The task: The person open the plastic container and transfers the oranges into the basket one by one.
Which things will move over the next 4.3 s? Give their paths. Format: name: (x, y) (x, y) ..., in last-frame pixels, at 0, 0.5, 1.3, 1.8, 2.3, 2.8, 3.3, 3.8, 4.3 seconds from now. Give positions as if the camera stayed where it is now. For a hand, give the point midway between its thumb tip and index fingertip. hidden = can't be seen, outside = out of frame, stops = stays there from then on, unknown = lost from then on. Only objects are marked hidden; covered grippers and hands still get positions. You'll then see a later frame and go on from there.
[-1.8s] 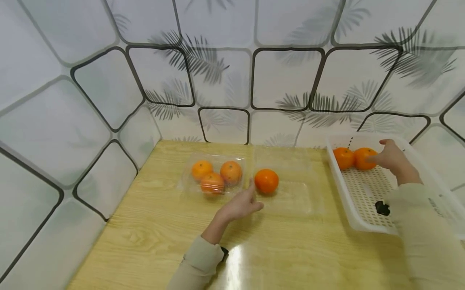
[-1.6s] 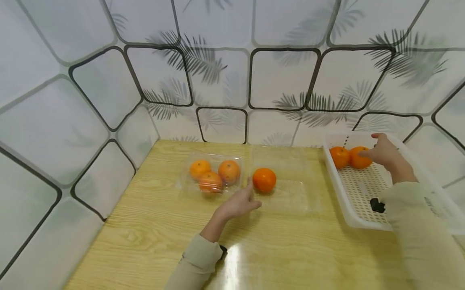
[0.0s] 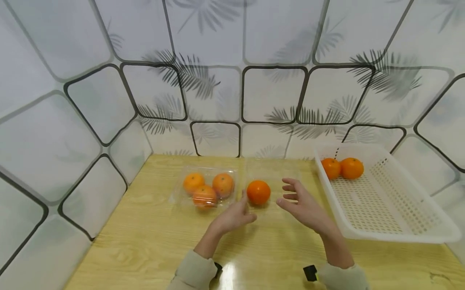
right hand: (279, 188) (275, 192) (276, 193) (276, 194) (274, 193) (272, 194) (269, 193) (258, 178) (256, 185)

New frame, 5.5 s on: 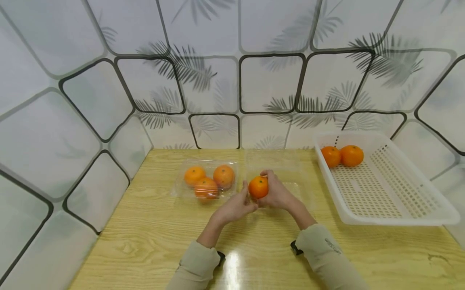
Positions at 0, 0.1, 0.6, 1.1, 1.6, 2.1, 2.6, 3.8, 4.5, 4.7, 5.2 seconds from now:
orange: (259, 187) (258, 187) (258, 187) (263, 184) (265, 178) (273, 169) (287, 158) (336, 143) (338, 158) (339, 160) (337, 164)
right hand: (258, 188) (257, 188) (255, 186) (259, 182) (261, 176) (268, 167) (283, 155) (331, 139) (334, 153) (334, 156) (332, 161)

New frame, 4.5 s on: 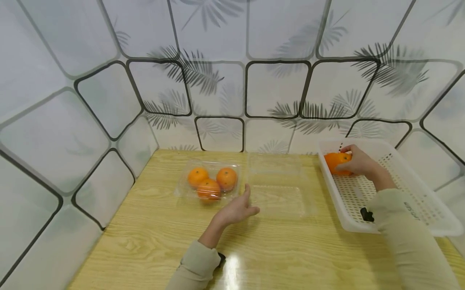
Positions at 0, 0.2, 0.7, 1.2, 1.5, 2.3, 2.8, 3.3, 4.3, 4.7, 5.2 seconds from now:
orange: (341, 164) (342, 165) (340, 170) (339, 174) (339, 175) stops
right hand: (338, 159) (338, 162) (335, 167) (336, 173) (338, 174) (339, 174) (342, 164) (336, 153) (289, 181) (284, 185) (285, 186)

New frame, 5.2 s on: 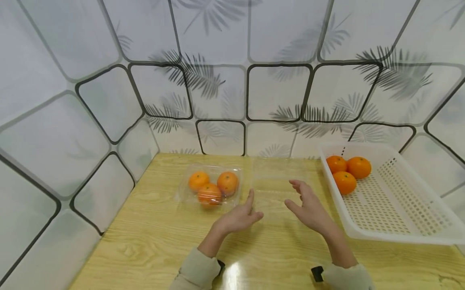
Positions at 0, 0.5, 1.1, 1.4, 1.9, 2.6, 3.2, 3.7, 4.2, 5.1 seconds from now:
left hand: (257, 200) (256, 201) (251, 194) (237, 186) (191, 177) (186, 185) (188, 187) (185, 188) (186, 191) (184, 195)
right hand: (287, 190) (290, 191) (290, 192) (282, 193) (251, 194) (232, 189) (235, 192) (236, 194) (238, 198) (239, 193)

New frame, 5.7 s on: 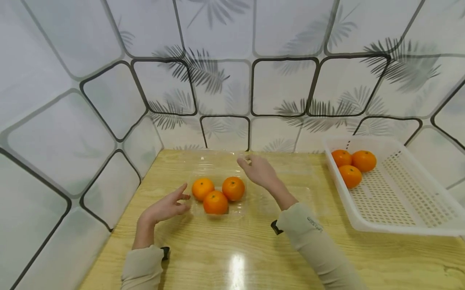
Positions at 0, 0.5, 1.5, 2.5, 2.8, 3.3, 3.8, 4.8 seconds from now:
orange: (233, 188) (233, 188) (233, 188) (233, 188) (233, 188) (233, 188) (233, 188) (221, 192)
right hand: (241, 158) (246, 155) (240, 166) (238, 189) (234, 192) (233, 192) stops

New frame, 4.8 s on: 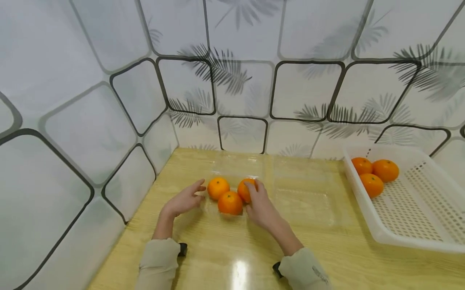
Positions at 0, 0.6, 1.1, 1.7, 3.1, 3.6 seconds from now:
orange: (247, 190) (245, 189) (244, 188) (244, 187) (241, 182) (248, 172)
right hand: (247, 195) (245, 192) (242, 189) (241, 189) (239, 183) (245, 173)

